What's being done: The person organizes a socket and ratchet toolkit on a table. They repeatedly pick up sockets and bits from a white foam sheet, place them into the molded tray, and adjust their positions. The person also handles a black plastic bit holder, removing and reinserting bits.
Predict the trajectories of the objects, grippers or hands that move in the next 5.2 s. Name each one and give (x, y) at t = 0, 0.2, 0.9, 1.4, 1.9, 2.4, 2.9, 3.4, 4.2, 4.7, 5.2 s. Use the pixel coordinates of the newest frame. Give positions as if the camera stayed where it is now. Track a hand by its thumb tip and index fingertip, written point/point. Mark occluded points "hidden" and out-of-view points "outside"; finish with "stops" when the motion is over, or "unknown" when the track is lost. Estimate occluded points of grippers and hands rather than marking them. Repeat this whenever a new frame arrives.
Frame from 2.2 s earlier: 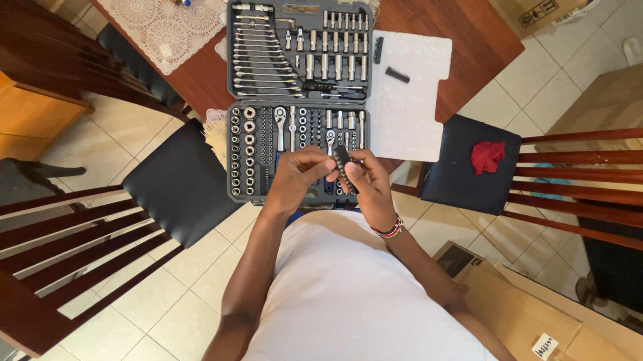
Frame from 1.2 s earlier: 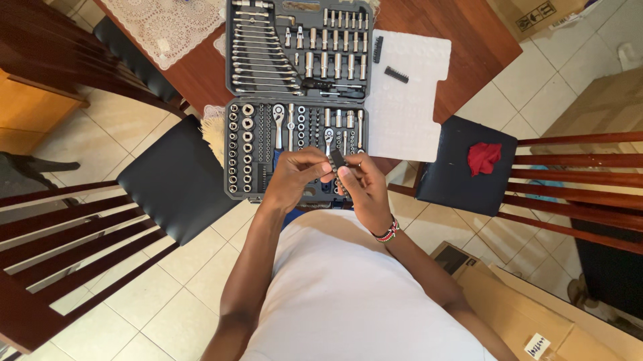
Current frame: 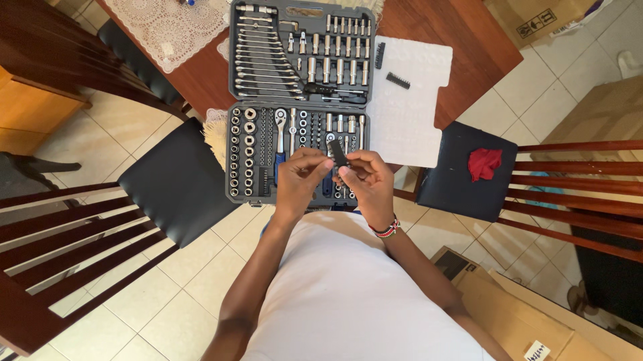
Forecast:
black plastic bit holder: (340, 159) (339, 160) (338, 166) (353, 168) (362, 172) (353, 182) (352, 189) (378, 198) (350, 205) (331, 204) (338, 207)
small metal screwdriver bit: hidden hidden hidden (319, 160) (335, 172) (331, 180) (323, 186) (366, 198) (341, 201) (324, 200) hidden
left hand: (328, 164)/(331, 161) (328, 165)/(331, 161) (329, 165)/(330, 161) (315, 163)/(314, 161) (330, 179)/(330, 167) (326, 187)/(324, 179) (315, 192)/(315, 184) (360, 202)/(358, 193) (339, 204)/(339, 196) (321, 202)/(325, 199) (326, 207)/(328, 208)
right hand: (344, 169)/(348, 156) (343, 170)/(348, 155) (340, 171)/(340, 156) (353, 166)/(351, 157) (347, 169)/(341, 170) (339, 180)/(337, 185) (359, 183)/(345, 163) (385, 194)/(369, 180) (353, 206)/(345, 186) (333, 207)/(329, 186) (338, 210)/(337, 193)

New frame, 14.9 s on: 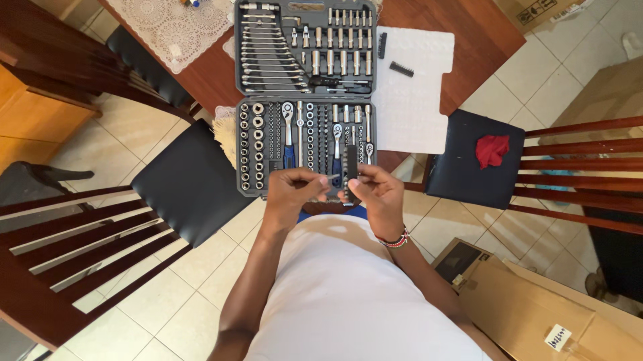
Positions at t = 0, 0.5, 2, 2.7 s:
black plastic bit holder: (351, 174) (360, 174) (365, 179) (346, 174)

